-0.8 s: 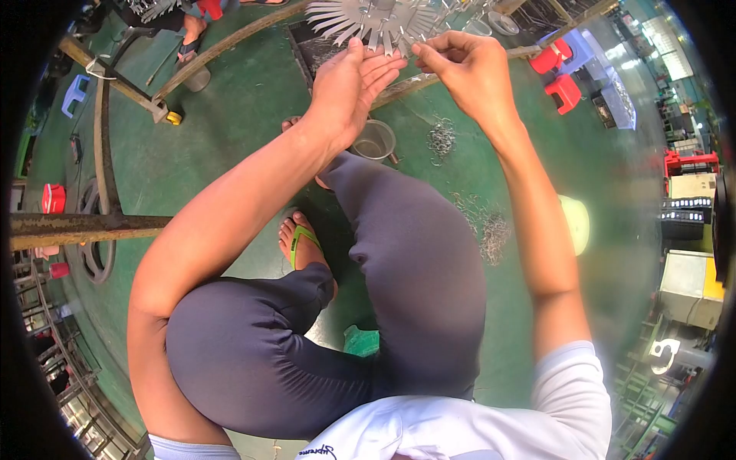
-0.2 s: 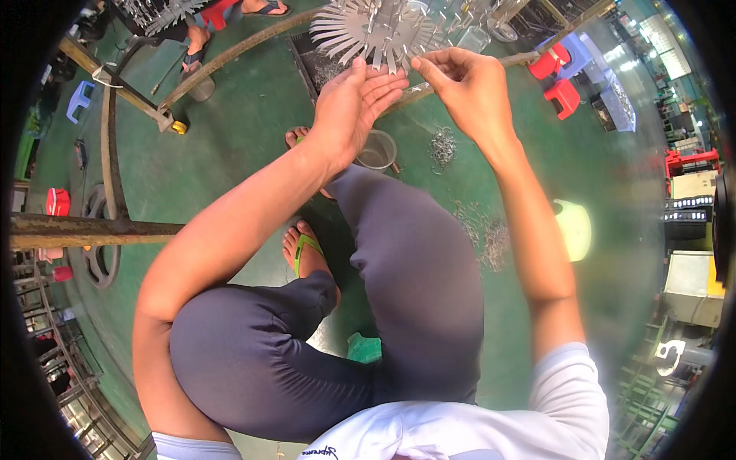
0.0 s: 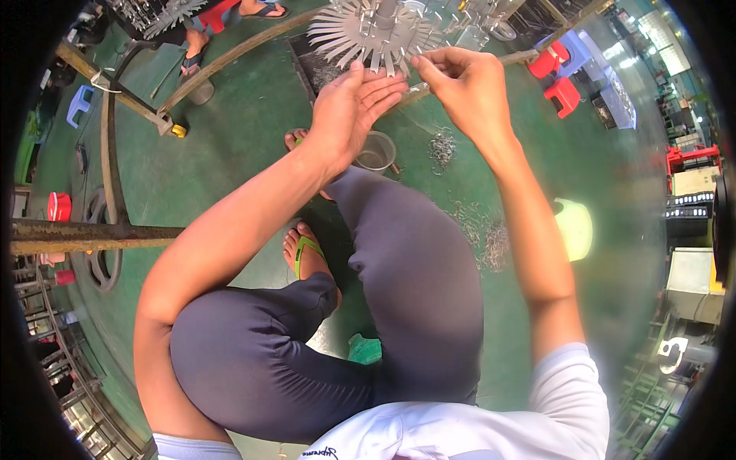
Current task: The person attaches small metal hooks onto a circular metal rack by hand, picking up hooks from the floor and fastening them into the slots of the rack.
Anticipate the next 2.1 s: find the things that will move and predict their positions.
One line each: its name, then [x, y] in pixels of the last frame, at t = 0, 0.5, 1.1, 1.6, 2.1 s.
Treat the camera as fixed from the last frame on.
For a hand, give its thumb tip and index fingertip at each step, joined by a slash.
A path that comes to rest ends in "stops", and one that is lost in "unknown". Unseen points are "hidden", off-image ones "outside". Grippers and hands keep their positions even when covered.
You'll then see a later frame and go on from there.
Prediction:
circular slotted metal rack: [373, 30] [366, 30] [382, 27] [397, 37] [404, 41]
small metal hook: [409, 59] [405, 57] [412, 55] [458, 20] [487, 19]
left hand: [354, 60]/[386, 75] [352, 61]/[382, 76] [347, 57]/[370, 65] [343, 54]/[359, 57] [362, 64]/[372, 67]
right hand: [421, 62]/[426, 61] [416, 62]/[419, 60] [418, 60]/[423, 63] [460, 31]/[469, 35] [493, 28]/[495, 30]

